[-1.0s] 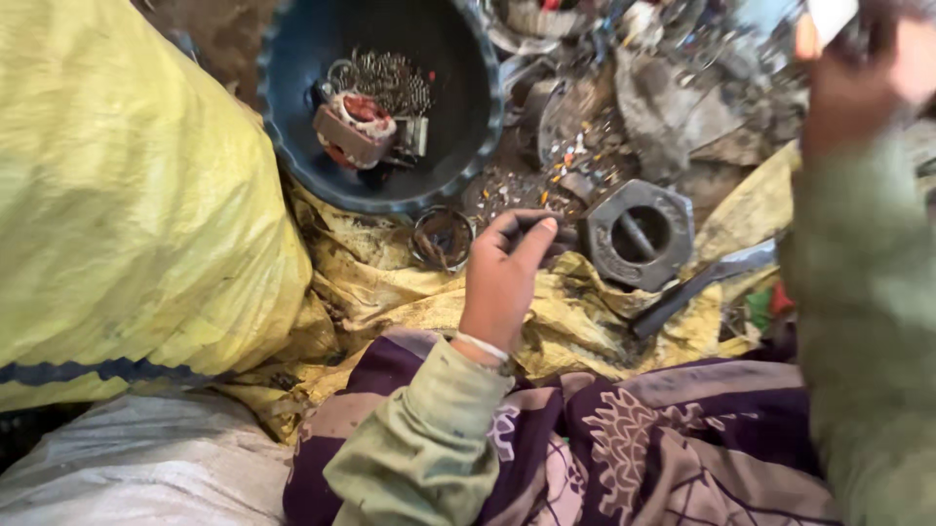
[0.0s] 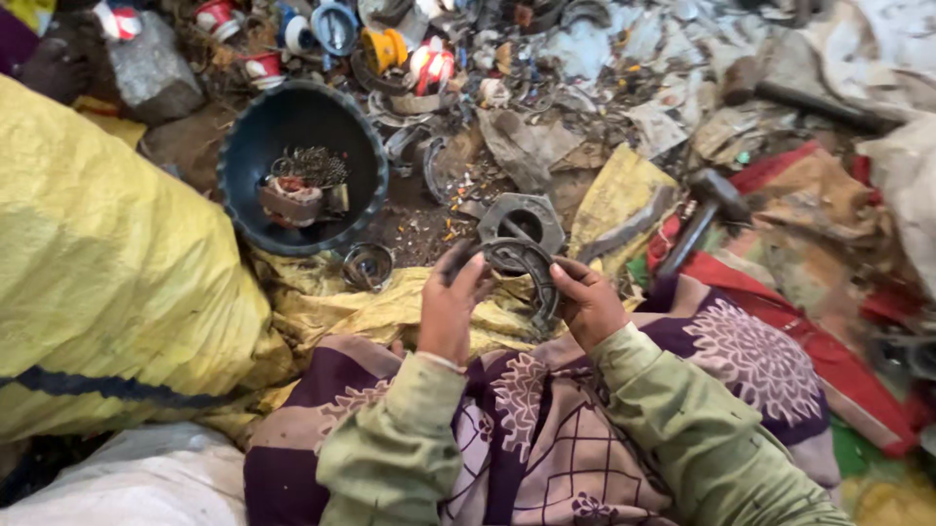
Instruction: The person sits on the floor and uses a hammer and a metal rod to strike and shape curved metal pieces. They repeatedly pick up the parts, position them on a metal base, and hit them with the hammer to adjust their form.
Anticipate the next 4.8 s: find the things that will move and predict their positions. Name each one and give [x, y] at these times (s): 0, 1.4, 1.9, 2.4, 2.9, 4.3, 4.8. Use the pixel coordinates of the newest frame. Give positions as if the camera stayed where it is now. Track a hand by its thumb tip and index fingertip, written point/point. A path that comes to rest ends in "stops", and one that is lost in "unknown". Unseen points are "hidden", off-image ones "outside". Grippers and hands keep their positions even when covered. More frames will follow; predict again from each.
curved metal brake shoe: [532, 260] [533, 299] [512, 290] [516, 286] [511, 290] [535, 314] [531, 314]
left hand: [470, 262]/[469, 249] [477, 271]/[493, 281] [471, 270]/[484, 244] [492, 279]/[494, 253] [507, 288]/[507, 264] [473, 299]/[494, 249] [472, 305]/[494, 249]
right hand: [561, 268]/[547, 261] [557, 292]/[539, 282] [551, 302]/[537, 287] [542, 297]/[535, 286] [527, 316]/[527, 285] [538, 313]/[561, 240] [537, 316]/[555, 249]

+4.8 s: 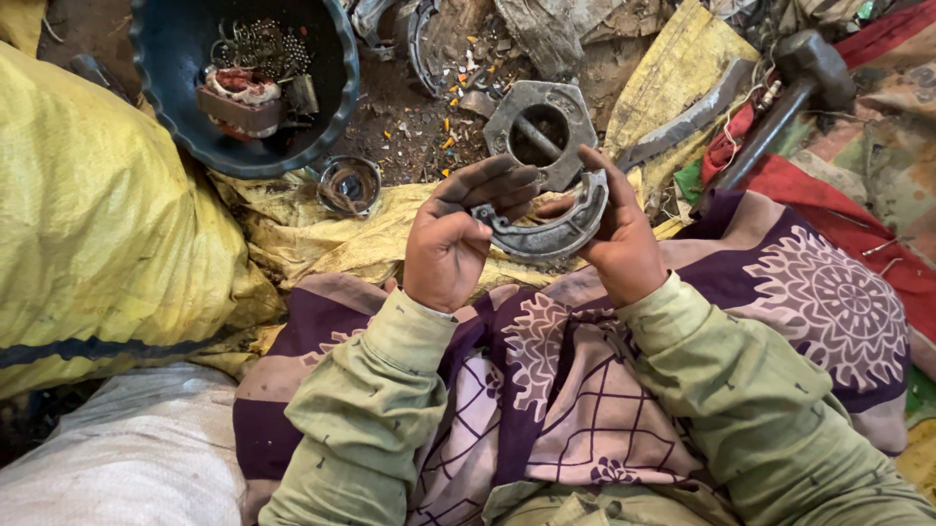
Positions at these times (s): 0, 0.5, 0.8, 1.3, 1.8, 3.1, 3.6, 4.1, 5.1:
curved metal brake shoe: [550, 238] [524, 229] [525, 199] [521, 200] [518, 190] [502, 248] [525, 240] [511, 210] [527, 208]
left hand: [477, 233]/[504, 158] [471, 227]/[490, 154] [455, 173]/[474, 147] [446, 169]/[474, 148] [425, 167]/[466, 151] [455, 170]/[455, 179] [474, 180]/[486, 197] [448, 172]/[472, 191] [481, 184]/[496, 199]
right hand: [557, 237]/[584, 151] [554, 248]/[548, 189] [540, 245]/[523, 275] [535, 257]/[532, 297] [550, 233]/[529, 293] [572, 203]/[538, 243] [569, 210]/[550, 241] [576, 204]/[547, 208] [564, 209]/[540, 210]

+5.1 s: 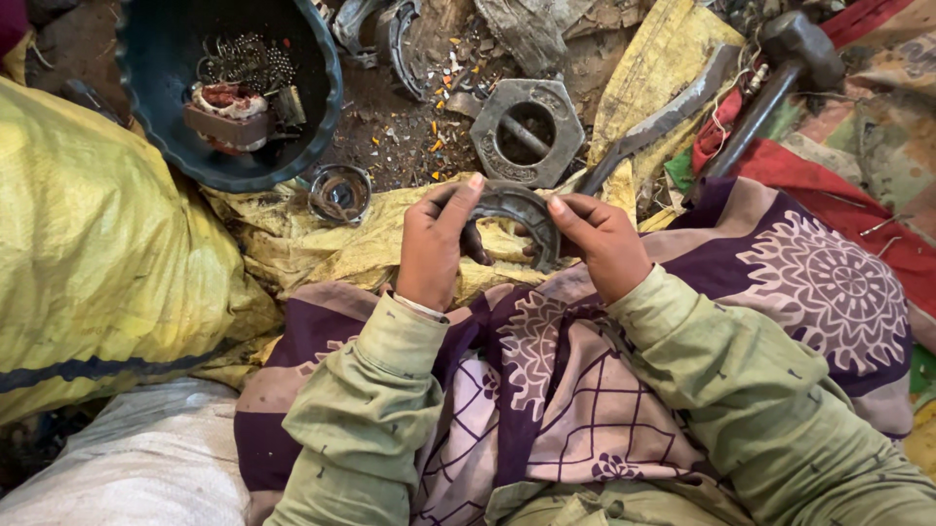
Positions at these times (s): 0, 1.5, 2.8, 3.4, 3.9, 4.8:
curved metal brake shoe: [519, 205] [551, 213] [519, 235] [525, 235] [526, 229] [536, 234]
left hand: [471, 183]/[488, 197] [506, 277]/[522, 201] [449, 174]/[481, 199] [464, 175]/[488, 192] [465, 172]/[484, 183] [541, 303]/[516, 171]
right hand: [557, 203]/[534, 205] [601, 174]/[557, 174] [552, 204]/[549, 240] [542, 220]/[528, 223] [544, 213]/[531, 218] [545, 213]/[539, 220]

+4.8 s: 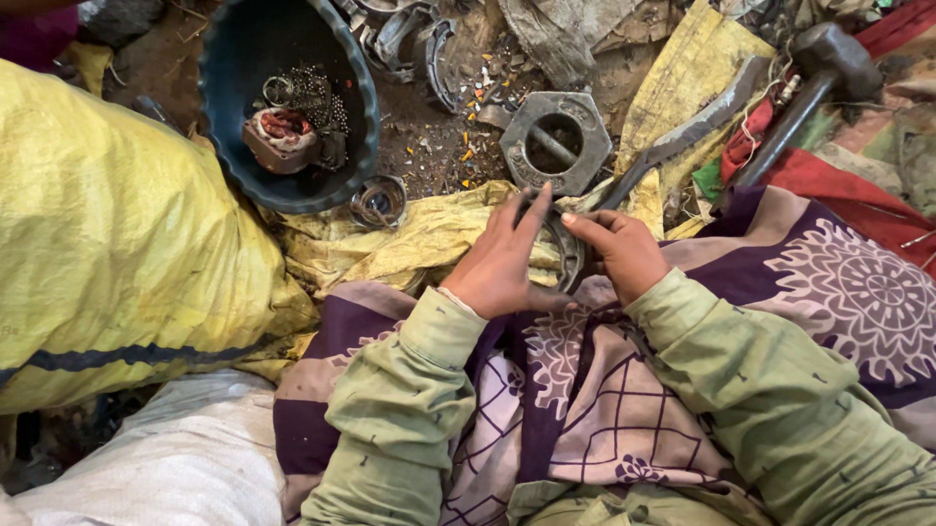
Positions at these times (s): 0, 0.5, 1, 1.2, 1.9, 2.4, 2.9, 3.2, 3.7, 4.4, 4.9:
curved metal brake shoe: [565, 241] [535, 196] [541, 201] [545, 201] [550, 198] [534, 186] [530, 185] [548, 220] [542, 225] [533, 208] [530, 188]
left hand: [569, 309]/[545, 179] [561, 251]/[489, 149] [564, 260]/[502, 161] [569, 260]/[507, 158] [575, 263]/[514, 158] [563, 241]/[496, 154] [561, 236]/[487, 154] [525, 208]/[549, 190] [490, 182]/[551, 203] [474, 174]/[544, 203] [475, 191]/[493, 181]
right hand: [573, 221]/[568, 228] [612, 187]/[613, 175] [593, 206]/[578, 170] [590, 212]/[559, 181] [602, 200]/[561, 183] [605, 200]/[563, 184] [603, 201]/[559, 185] [619, 186]/[559, 201] [670, 171]/[606, 159] [579, 207]/[553, 210] [585, 213]/[575, 183]

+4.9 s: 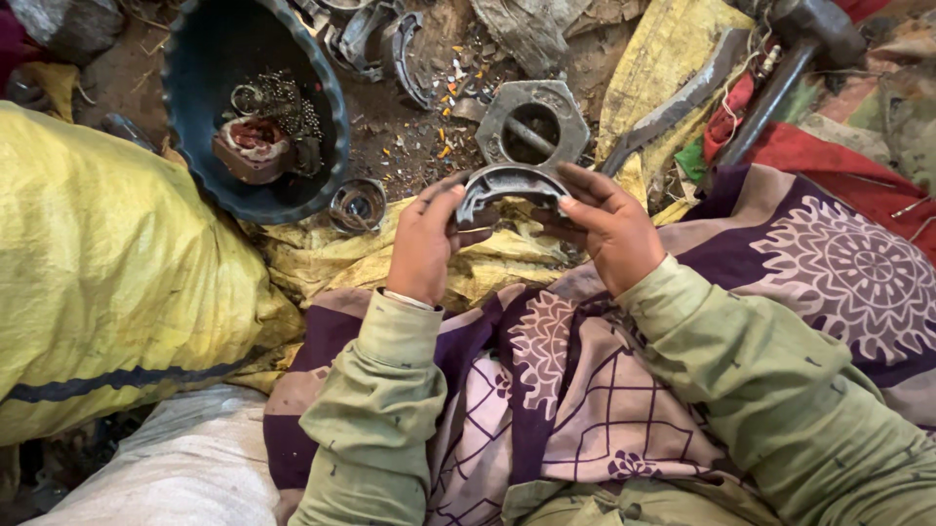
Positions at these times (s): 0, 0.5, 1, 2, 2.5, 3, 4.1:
curved metal brake shoe: [512, 180] [550, 232] [431, 103] [243, 125] [388, 403] outside [341, 150]
left hand: [456, 187]/[474, 175] [505, 249]/[533, 205] [452, 153]/[438, 137] [311, 202]/[286, 169] [429, 449]/[394, 394] [407, 491]/[351, 489] [451, 233]/[364, 188]
right hand: [569, 202]/[557, 172] [644, 153]/[590, 157] [596, 170]/[603, 169] [879, 195]/outside [825, 218]/[917, 153] outside outside

